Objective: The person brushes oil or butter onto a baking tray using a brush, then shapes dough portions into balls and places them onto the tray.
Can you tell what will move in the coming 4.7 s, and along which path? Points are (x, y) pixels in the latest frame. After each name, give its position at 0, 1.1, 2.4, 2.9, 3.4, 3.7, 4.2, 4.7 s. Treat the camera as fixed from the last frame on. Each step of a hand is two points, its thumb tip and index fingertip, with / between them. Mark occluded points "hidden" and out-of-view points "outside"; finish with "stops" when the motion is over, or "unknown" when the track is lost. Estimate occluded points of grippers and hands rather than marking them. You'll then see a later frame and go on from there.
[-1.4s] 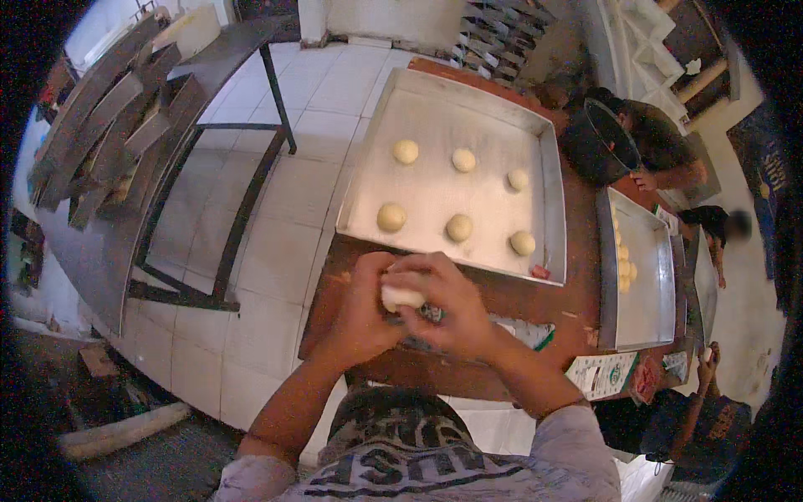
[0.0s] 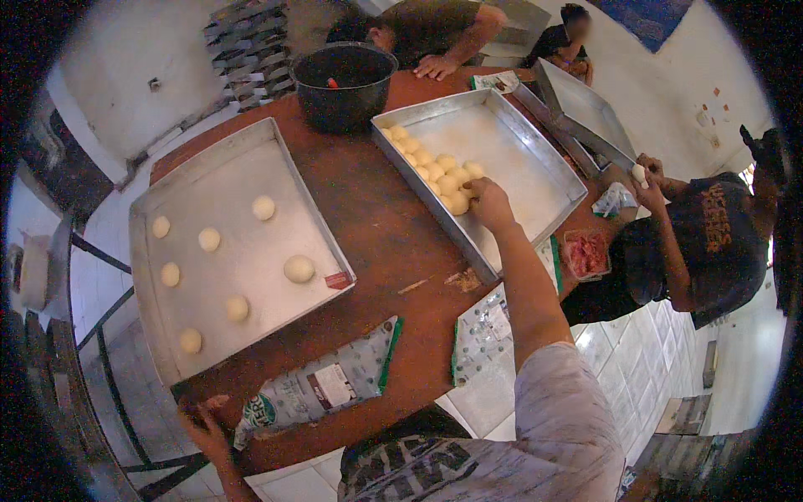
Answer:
pale dough ball: (468, 191) (230, 451) (230, 448) (268, 450) (285, 449) (275, 461) (238, 447) (209, 362)
left hand: (199, 409)/(185, 402) (232, 456)/(220, 447) (251, 481)/(209, 447) (235, 437)/(248, 416) (251, 433)/(275, 422) (240, 433)/(276, 422) (267, 437)/(229, 411) (210, 398)/(194, 396)
right hand: (474, 199)/(469, 185) (270, 422)/(256, 403) (245, 462)/(212, 442) (287, 457)/(261, 455) (287, 454)/(267, 441) (294, 460)/(270, 463) (254, 442)/(243, 431) (217, 378)/(183, 343)

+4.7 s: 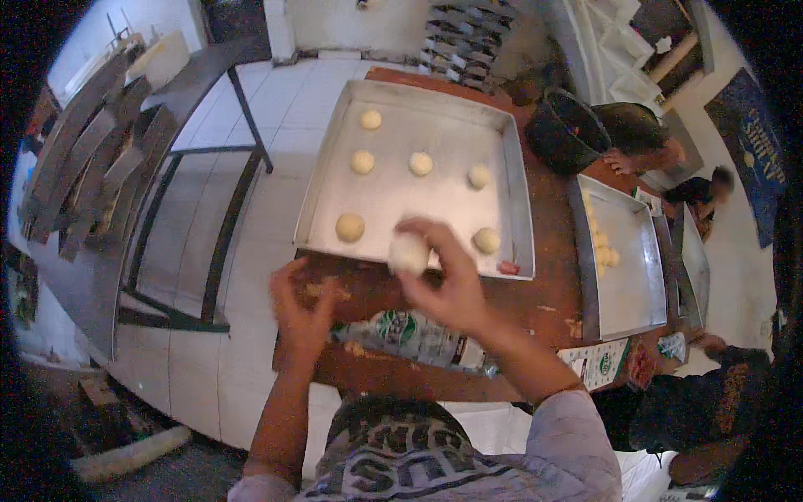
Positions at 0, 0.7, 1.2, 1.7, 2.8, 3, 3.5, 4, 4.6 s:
pale dough ball: (408, 255) (425, 125) stops
pale dough ball: hidden hidden hidden (610, 270) (310, 333) (379, 352) (352, 327) (341, 336) (400, 367)
green and white piping bag of filling: (427, 340) (427, 340) (427, 340) (427, 340) (449, 346) (450, 357) (460, 344) (476, 354) (476, 354)
left hand: (332, 284)/(313, 271) (286, 292)/(273, 281) (281, 287)/(267, 275) (288, 279)/(277, 266) (317, 337)/(312, 318) (370, 334)/(366, 318) (358, 345)/(352, 314) (335, 379)/(321, 315) (400, 339)/(406, 335)
right hand: (402, 273)/(403, 222) (523, 149)/(527, 148) (585, 239)/(590, 237) (604, 267)/(619, 261) (401, 348)/(400, 327) (401, 348)/(395, 325) (382, 335)/(390, 316) (367, 360)/(363, 311) (420, 376)/(418, 356)

